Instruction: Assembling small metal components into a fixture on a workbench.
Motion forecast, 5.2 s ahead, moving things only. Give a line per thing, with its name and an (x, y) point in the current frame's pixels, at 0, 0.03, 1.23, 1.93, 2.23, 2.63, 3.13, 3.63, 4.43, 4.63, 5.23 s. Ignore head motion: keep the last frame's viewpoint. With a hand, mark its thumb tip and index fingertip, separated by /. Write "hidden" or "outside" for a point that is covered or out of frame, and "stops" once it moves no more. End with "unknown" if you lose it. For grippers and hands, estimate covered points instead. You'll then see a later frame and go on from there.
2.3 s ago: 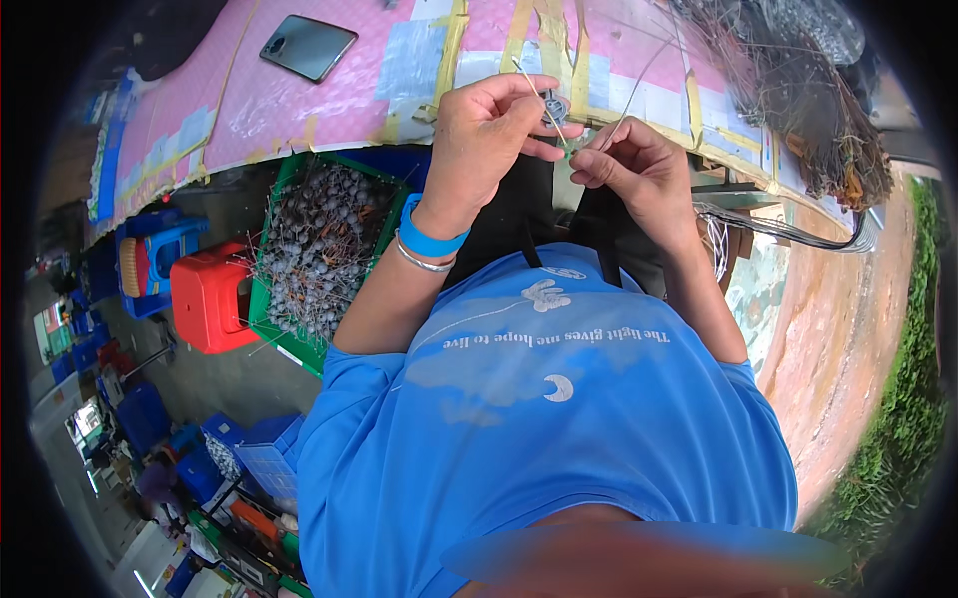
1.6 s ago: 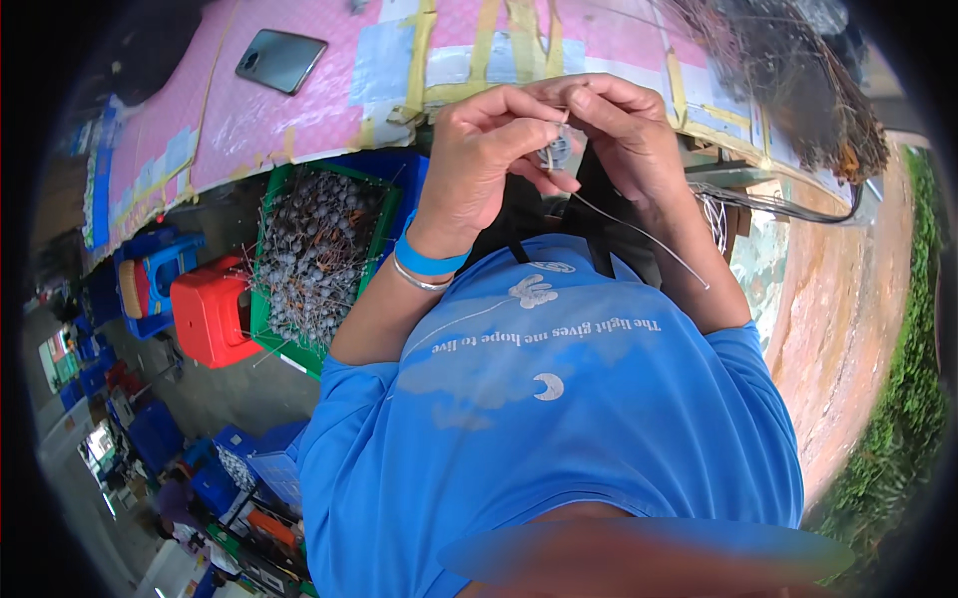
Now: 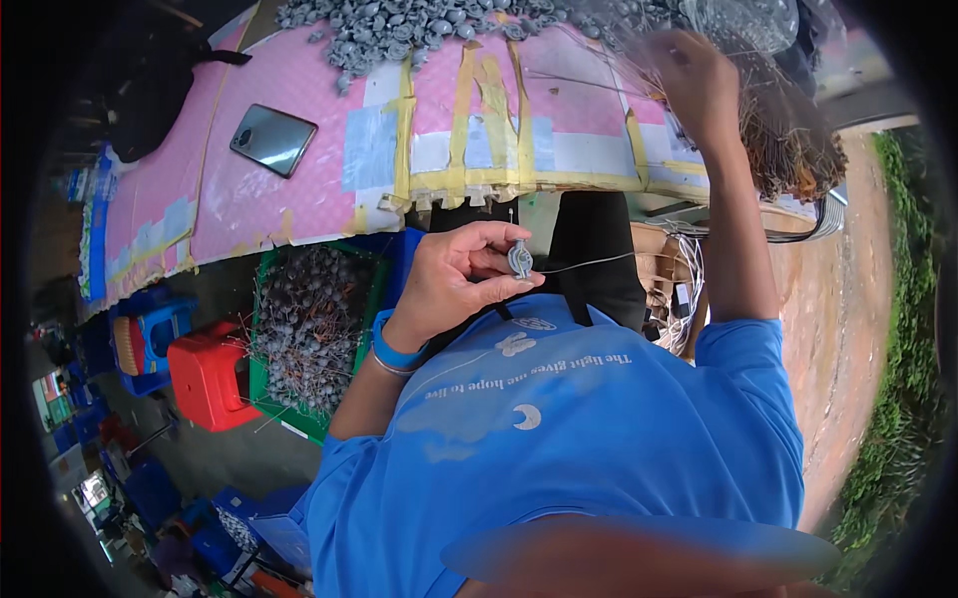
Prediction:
grey plastic housing base: (519, 260) (518, 258) (514, 220) (512, 224) (511, 218) (536, 206) (516, 206) (483, 276) hidden hidden hidden
thin wire lead with small coil: (587, 263) (588, 263) (577, 229) hidden hidden hidden (563, 188) (535, 256) hidden hidden hidden
grey domed cap: hidden hidden hidden (525, 218) (521, 212) (538, 198) (529, 199) (497, 270) hidden hidden hidden
left hand: (522, 289)/(527, 237) (521, 284)/(524, 235) (525, 241)/(511, 195) (520, 244)/(507, 197) (514, 231)/(515, 196) (533, 224)/(532, 171) (516, 221)/(506, 191) (489, 288)/(478, 255) (260, 309)/(241, 295) (365, 158)/(349, 129) (455, 51)/(463, 37)
right hand: (657, 49)/(656, 38) (635, 42)/(633, 31) (593, 151)/(572, 124) (541, 233)/(533, 213) (535, 224)/(527, 207) (554, 190)/(523, 178) (549, 201)/(538, 174) (521, 279)/(498, 251) (548, 187)/(526, 164) (598, 161)/(585, 135) (689, 133)/(695, 117)

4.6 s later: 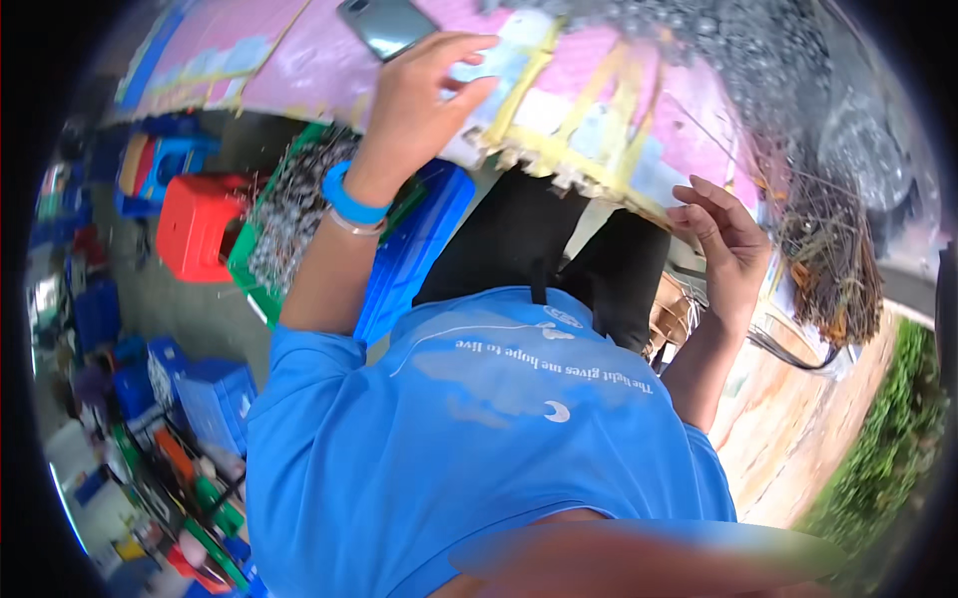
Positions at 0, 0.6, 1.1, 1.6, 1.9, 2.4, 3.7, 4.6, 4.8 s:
grey plastic housing base: hidden hidden (630, 146) (634, 202) (646, 183) (628, 176) (643, 221) (596, 204) (593, 206)
thin wire lead with small coil: hidden hidden hidden (687, 170) (652, 197) (645, 209) (588, 328) (524, 296) (526, 309)
left hand: (490, 76)/(491, 41) (619, 34)/(631, 27) (635, 162)/(646, 139) (638, 215)/(648, 192) (645, 198)/(656, 167) (623, 178)/(637, 158) (636, 249)/(659, 196) (588, 230)/(606, 181) (587, 234)/(604, 184)
right hand: (696, 209)/(695, 181) (771, 231)/(784, 222) (826, 265)/(829, 258) (701, 174)/(695, 158) (671, 199)/(671, 178) (656, 213)/(663, 194) (664, 184)/(642, 170) (719, 80)/(721, 74) (717, 94)/(718, 84)

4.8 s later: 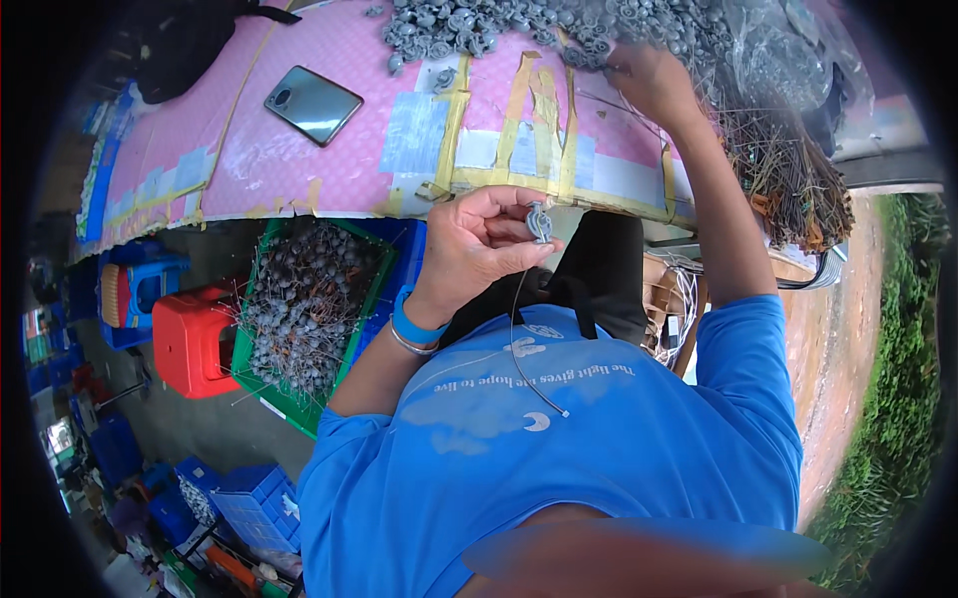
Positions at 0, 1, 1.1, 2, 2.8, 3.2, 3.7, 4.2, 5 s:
grey plastic housing base: (539, 223) (536, 208) (528, 201) (541, 211) (567, 195) (528, 229) (468, 249) (359, 271) hidden
thin wire lead with small coil: (513, 336) (528, 317) (526, 319) (532, 330) (568, 308) (536, 325) (478, 349) (463, 353) hidden
grey domed cap: hidden hidden (585, 100) (553, 208) (575, 185) (544, 226) (483, 245) (369, 263) hidden
left hand: (542, 250)/(542, 200) (545, 231)/(536, 183) (539, 223)/(526, 176) (546, 224)/(550, 197) (564, 207)/(554, 152) (532, 247)/(529, 212) (472, 265)/(464, 234) (359, 287)/(348, 260) (415, 99)/(408, 82)
right hand: (616, 72)/(614, 61) (606, 75)/(608, 59) (596, 114)/(597, 89) (561, 220)/(557, 198) (592, 188)/(574, 164) (567, 241)/(558, 209) (510, 234)/(489, 219) (401, 237)/(395, 232) (724, 173)/(730, 169)

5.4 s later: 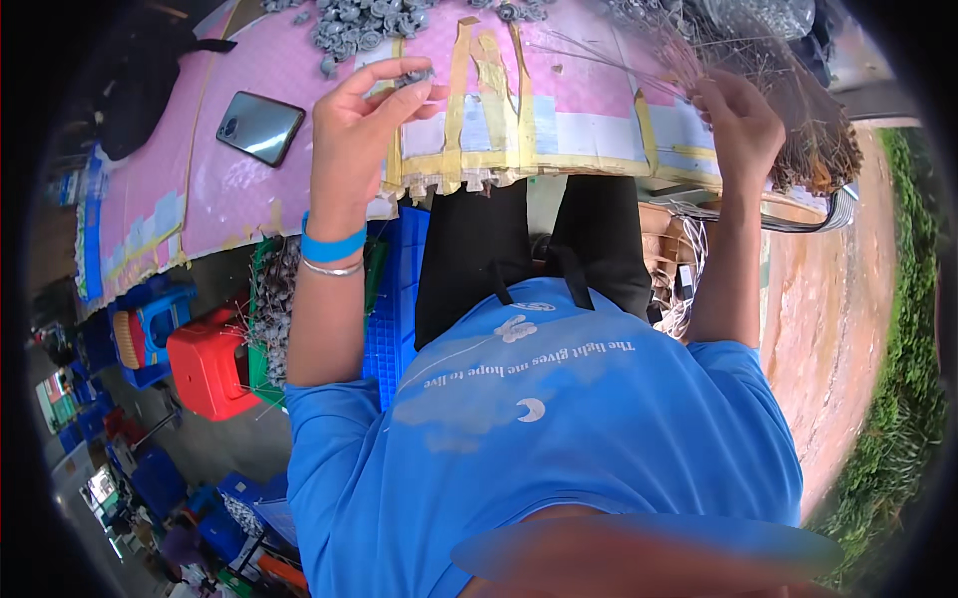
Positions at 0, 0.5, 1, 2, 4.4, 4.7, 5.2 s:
grey plastic housing base: (413, 78) (535, 180) (505, 161) (509, 183) (527, 226) (521, 236) (496, 207)
thin wire lead with small coil: hidden (573, 136) (537, 192) (582, 282) (593, 258) (589, 262) hidden
left hand: (425, 89)/(428, 69) (542, 190)/(541, 153) (501, 172)/(503, 133) (484, 169)/(499, 160) (527, 251)/(524, 203) (529, 258)/(521, 210) (509, 226)/(485, 177)
right hand: (707, 83)/(710, 74) (593, 128)/(583, 111) (563, 177)/(564, 155) (514, 228)/(485, 182) outside (571, 4)/(577, 6) (532, 214)/(520, 181)

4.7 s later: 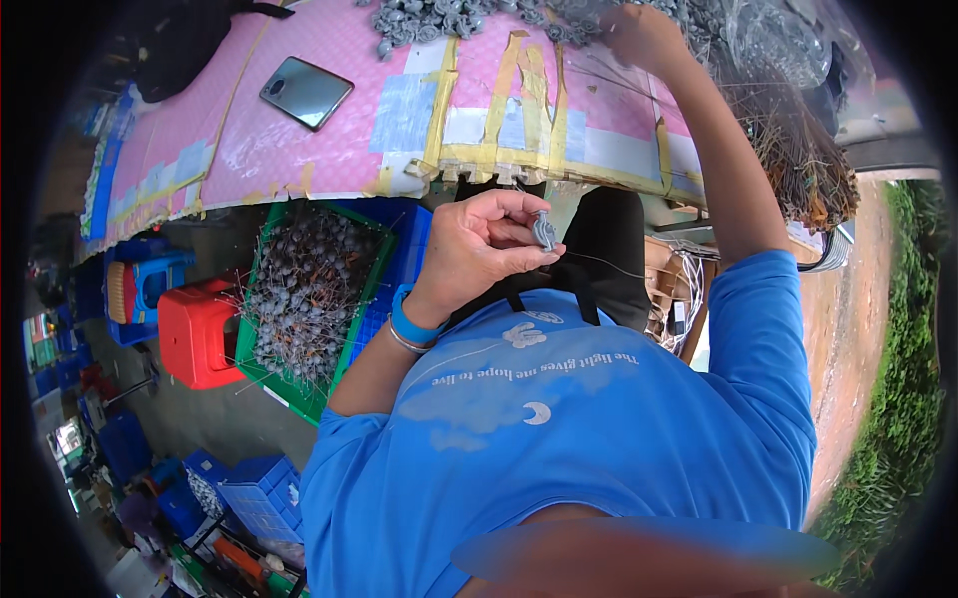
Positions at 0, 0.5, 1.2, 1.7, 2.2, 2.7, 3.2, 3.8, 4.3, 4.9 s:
grey plastic housing base: (543, 230) (528, 196) (539, 196) (559, 188) (526, 192) (483, 232) (384, 252) hidden hidden hidden
thin wire lead with small coil: (603, 263) hidden hidden (574, 241) (584, 188) (526, 212) (423, 210) hidden hidden hidden
grey domed cap: hidden (547, 191) (550, 194) (561, 178) (542, 188) (498, 229) (396, 244) hidden hidden hidden
left hand: (547, 252)/(546, 207) (535, 218)/(521, 169) (535, 210)/(543, 172) (557, 205)/(559, 152) (524, 211)/(515, 180) (493, 250)/(484, 215) (385, 264)/(376, 243) (442, 100)/(440, 68) (549, 50)/(554, 40) (573, 171)/(577, 142)
right hand: (612, 36)/(617, 39) (559, 208)/(552, 177) (564, 201)/(555, 187) (579, 178)/(548, 157) (565, 200)/(555, 168) (522, 227)/(507, 205) (465, 215)/(448, 200) (705, 126)/(705, 116) (709, 149)/(712, 140) (719, 133)/(710, 132)

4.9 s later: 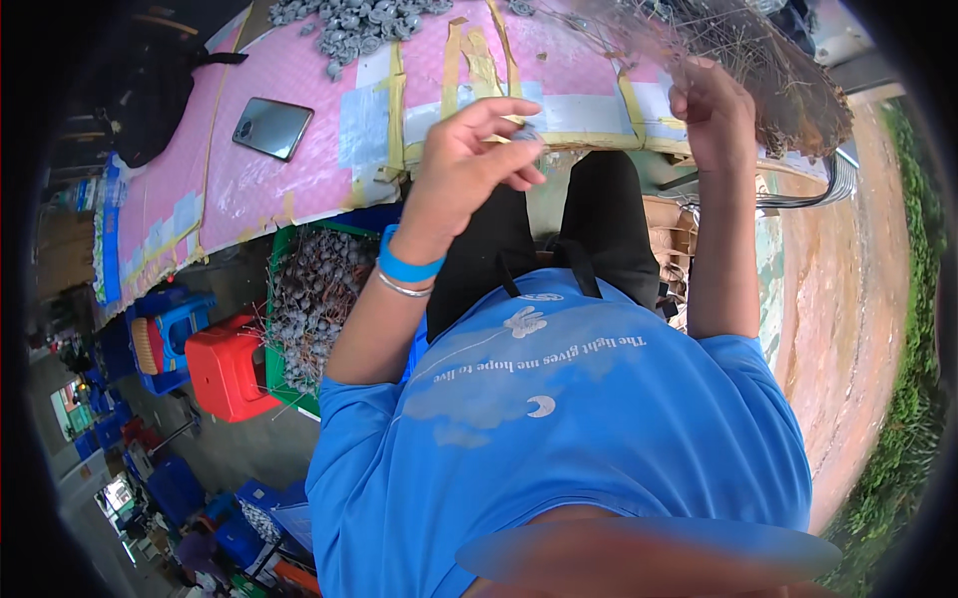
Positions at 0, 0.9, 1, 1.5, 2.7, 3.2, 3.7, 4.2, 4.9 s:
grey plastic housing base: (525, 135) (525, 143) (527, 150) (528, 157) (529, 187) (528, 176) (512, 179) (522, 186) (511, 173)
thin wire lead with small coil: hidden (552, 175) (548, 178) (549, 194) (576, 253) (568, 239) (551, 224) (550, 237) (570, 231)
left hand: (533, 143)/(534, 113) (517, 147)/(520, 119) (520, 149)/(524, 122) (512, 155)/(526, 135) (518, 170)/(528, 154) (533, 198)/(524, 144) (519, 202)/(516, 156) (529, 212)/(523, 164) (521, 197)/(499, 145)
right hand: (682, 71)/(673, 72) (563, 164)/(558, 168) (559, 171)/(555, 174) (558, 189)/(554, 188) (542, 136)/(517, 142) (526, 127)/(509, 129) (584, 13)/(581, 11) (575, 34)/(563, 22) (541, 156)/(535, 123)

